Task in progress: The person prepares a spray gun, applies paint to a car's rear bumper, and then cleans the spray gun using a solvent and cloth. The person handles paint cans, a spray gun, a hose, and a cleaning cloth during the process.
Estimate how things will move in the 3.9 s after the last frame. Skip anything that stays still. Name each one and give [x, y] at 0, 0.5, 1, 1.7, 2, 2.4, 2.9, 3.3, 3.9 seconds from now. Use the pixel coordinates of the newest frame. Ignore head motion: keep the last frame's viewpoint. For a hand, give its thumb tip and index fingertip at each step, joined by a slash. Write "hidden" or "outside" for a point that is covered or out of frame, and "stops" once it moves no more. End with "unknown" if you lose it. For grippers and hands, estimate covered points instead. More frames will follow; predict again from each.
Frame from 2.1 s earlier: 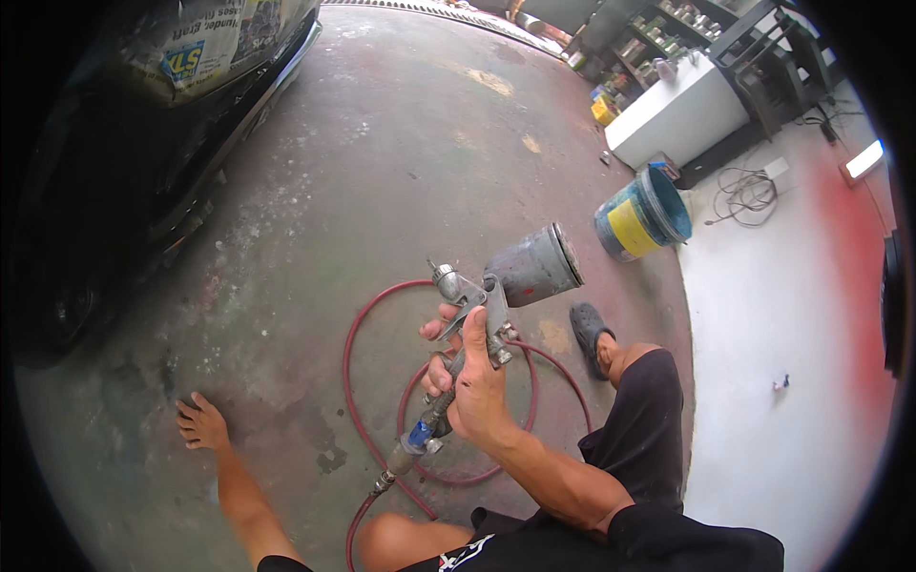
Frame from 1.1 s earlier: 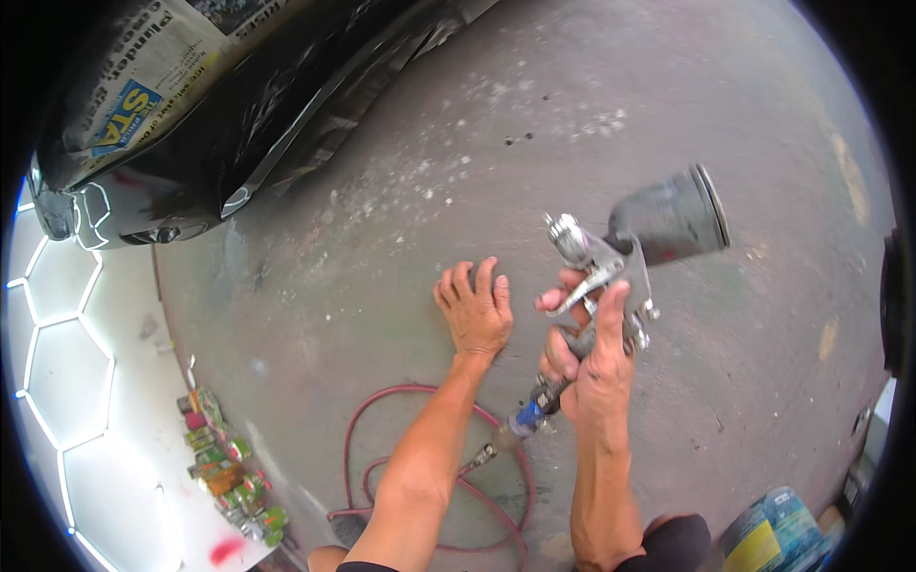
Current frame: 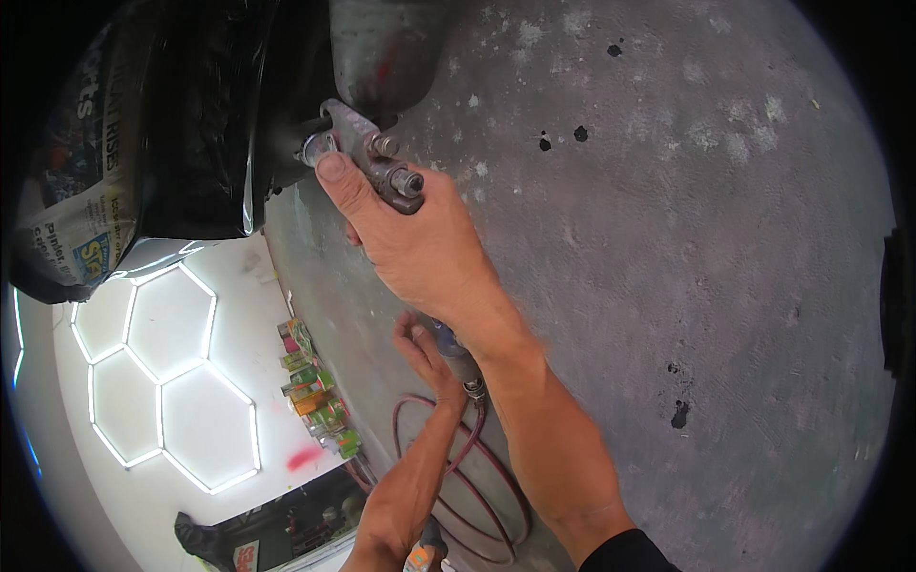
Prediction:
metal spray gun with paint cup: [365, 136] [448, 69] [412, 74] hidden hidden hidden hidden hidden hidden
red air hose: [465, 450] [468, 450] [499, 496] [502, 443] [501, 436] [519, 459] [406, 508] outside hidden
left hand: [414, 331]/[409, 316] [421, 324]/[414, 314] [422, 322]/[417, 313] [419, 323]/[411, 313] [419, 322]/[408, 311] [418, 322]/[408, 312] [434, 312]/[425, 306] [479, 231]/[452, 191] [727, 182]/[691, 93]
right hand: [318, 159]/[348, 222] [397, 78]/[396, 180] [363, 84]/[393, 193] unknown

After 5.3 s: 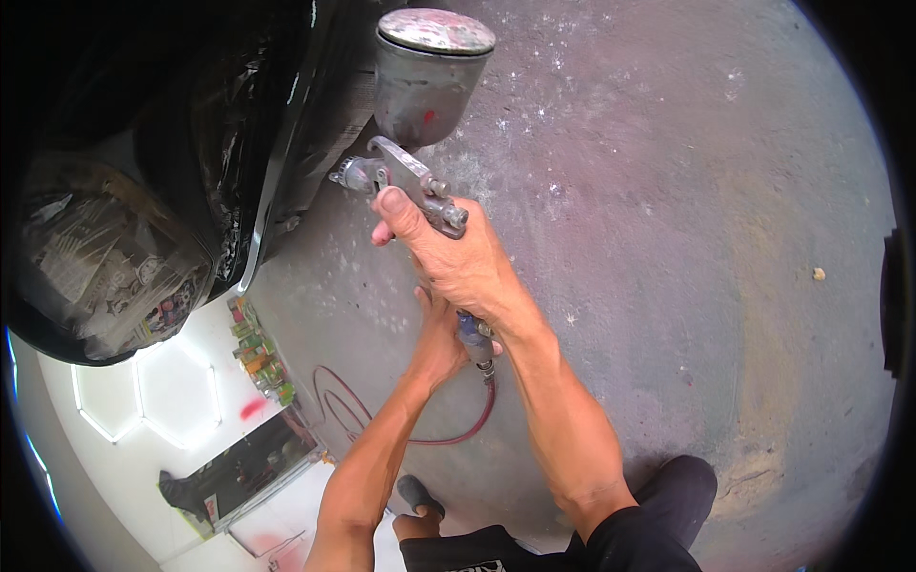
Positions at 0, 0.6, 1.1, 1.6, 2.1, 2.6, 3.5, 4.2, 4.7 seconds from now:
metal spray gun with paint cup: [408, 164] [446, 91] [506, 17] outside outside outside hidden [530, 61] [711, 286]
red air hose: [429, 440] [521, 366] [595, 339] [703, 292] [657, 353] [686, 319] [700, 217] [475, 458] [332, 518]
paint-speckled round cup lid: [435, 31] outside outside outside outside hidden hidden outside [823, 217]
left hand: [500, 342]/[467, 273] [475, 360]/[449, 296] [475, 362]/[429, 287] [475, 363]/[428, 288] [472, 244]/[438, 219] [499, 244]/[427, 201] [502, 244]/[428, 199] [501, 221]/[472, 194] [533, 226]/[461, 210]
right hand: [378, 187]/[394, 247] [433, 104]/[406, 158] [507, 14]/[471, 98] unknown

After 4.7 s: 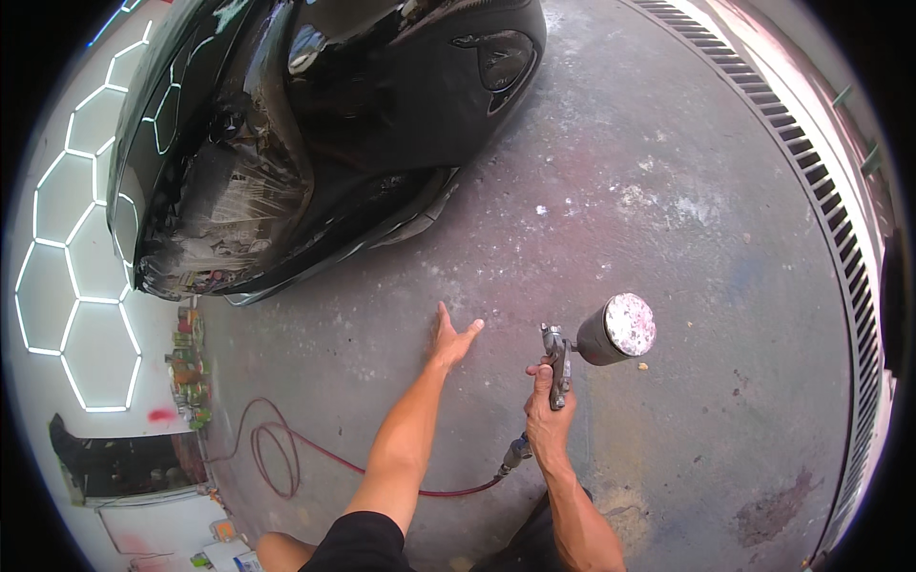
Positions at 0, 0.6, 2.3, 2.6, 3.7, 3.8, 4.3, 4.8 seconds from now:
metal spray gun with paint cup: [565, 352] [605, 441] outside outside outside outside [184, 556] [167, 534]
red air hose: [322, 450] [304, 461] [272, 438] [241, 440] [178, 529] [177, 531] [170, 530] [160, 517]
paint-speckled round cup lid: [630, 325] [678, 434] hidden hidden [198, 564] [197, 563] [174, 538] [142, 519]
left hand: [484, 326]/[443, 306] [480, 558]/[477, 553] outside/[385, 567] outside outside outside [185, 563]/[189, 562] [171, 546]/[167, 537]
right hand: [550, 365]/[542, 367] [575, 442]/[567, 442] outside outside outside [161, 571]/[166, 569] [142, 544]/[131, 525] [133, 531]/[125, 513]

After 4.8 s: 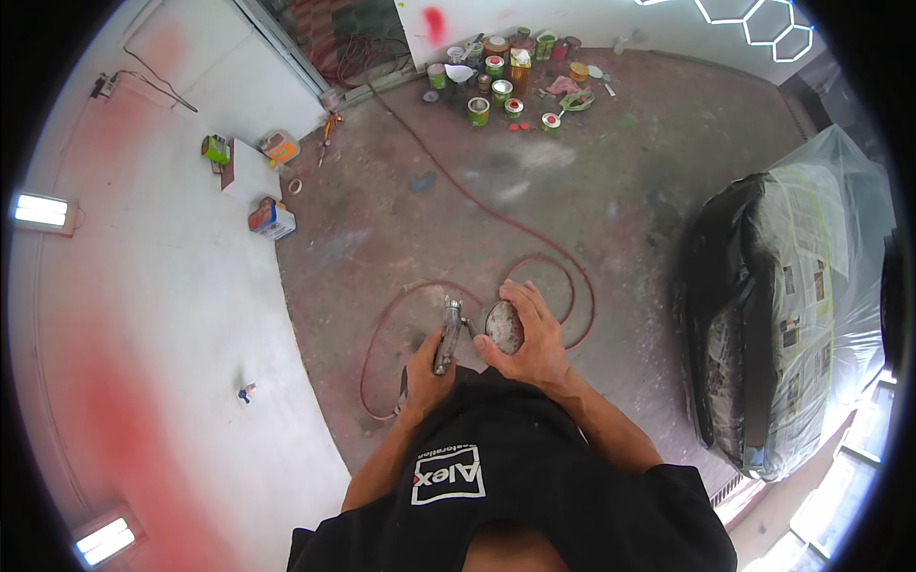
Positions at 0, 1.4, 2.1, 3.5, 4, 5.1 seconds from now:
metal spray gun with paint cup: [455, 332] [423, 454] [400, 506] [413, 506] [403, 505] [386, 508]
red air hose: [465, 290] [502, 417] [452, 430] [456, 424] [446, 426] [457, 405]
paint-speckled round cup lid: [502, 327] [421, 491] [375, 536] [394, 534] [384, 536] [341, 554]
left hand: [448, 357]/[442, 328] [408, 443]/[426, 441] [390, 501]/[398, 492] [401, 500]/[406, 488] [394, 501]/[399, 489] [376, 494]/[387, 496]
right hand: [477, 344]/[500, 295] [412, 538]/[440, 547] [314, 500]/[320, 494] [320, 537]/[326, 556] [326, 531]/[334, 571] [335, 532]/outside

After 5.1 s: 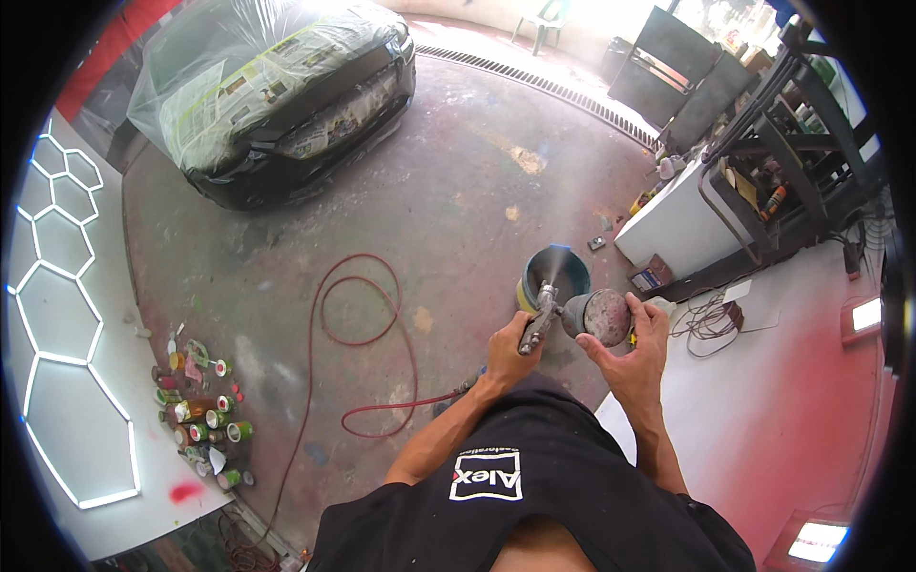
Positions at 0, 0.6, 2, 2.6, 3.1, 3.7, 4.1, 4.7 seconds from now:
metal spray gun with paint cup: [550, 315] [546, 320] [546, 322] [504, 323] [344, 432] outside outside [288, 532]
red air hose: [398, 315] [401, 318] [413, 322] [380, 355] [358, 472] [257, 397] [259, 441] [273, 478]
paint-speckled round cup lid: [607, 317] [608, 325] [682, 320] [597, 308] [339, 370] [186, 427] [194, 468] [237, 464]
left hand: [542, 333]/[535, 322] [545, 330]/[534, 327] [541, 335]/[532, 332] [499, 344]/[482, 324] [358, 439]/[342, 438] [330, 567]/[337, 566] [320, 571]/outside [289, 530]/[291, 538]
right hand: [581, 340]/[632, 297] [584, 344]/[631, 304] [657, 331]/[688, 305] [581, 332]/[607, 283] [358, 387]/[318, 341] [200, 440]/[172, 419] [204, 475]/[181, 459] [242, 466]/[230, 460]

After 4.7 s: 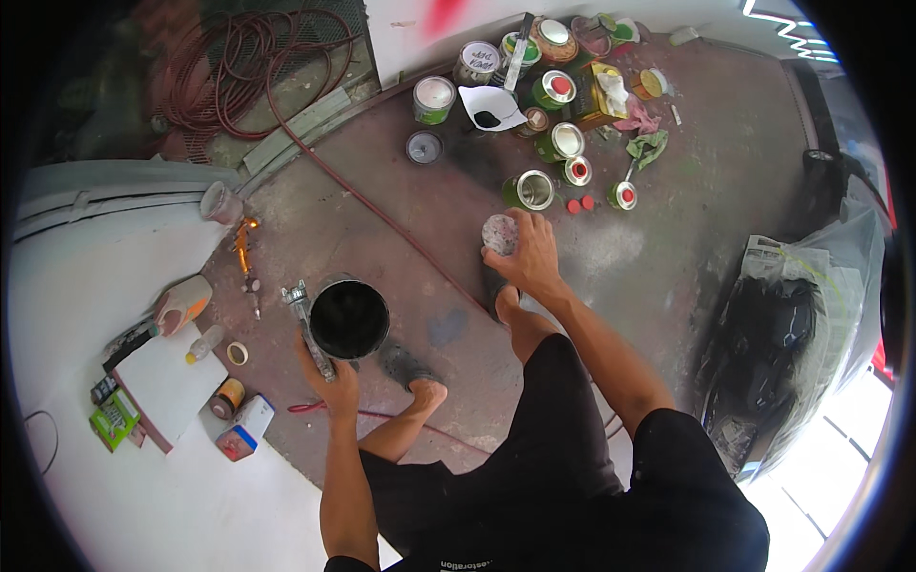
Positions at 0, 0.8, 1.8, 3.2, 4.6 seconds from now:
metal spray gun with paint cup: [318, 329] [375, 207] [421, 196] [432, 202] [467, 186]
red air hose: [429, 262] [328, 180] stops
paint-speckled round cup lid: [499, 235] [457, 198] stops
crumpled white cloth: [611, 90] [611, 90] [552, 208] [552, 217] [552, 217]
small red cap: [588, 203] [588, 203] [588, 203] [594, 182] [581, 168]
large yellow rectangular solvent tin: [600, 99] [600, 99] [600, 99] [600, 99] [646, 105]
left hand: [326, 345]/[302, 330] [387, 217]/[379, 214] [433, 200]/[421, 202] [443, 207]/[430, 208] [471, 201]/[454, 194]
right hand: [492, 251]/[510, 213] [524, 159]/[553, 143] [544, 218]/[564, 194] [580, 187]/[591, 182] [635, 129]/[669, 119]

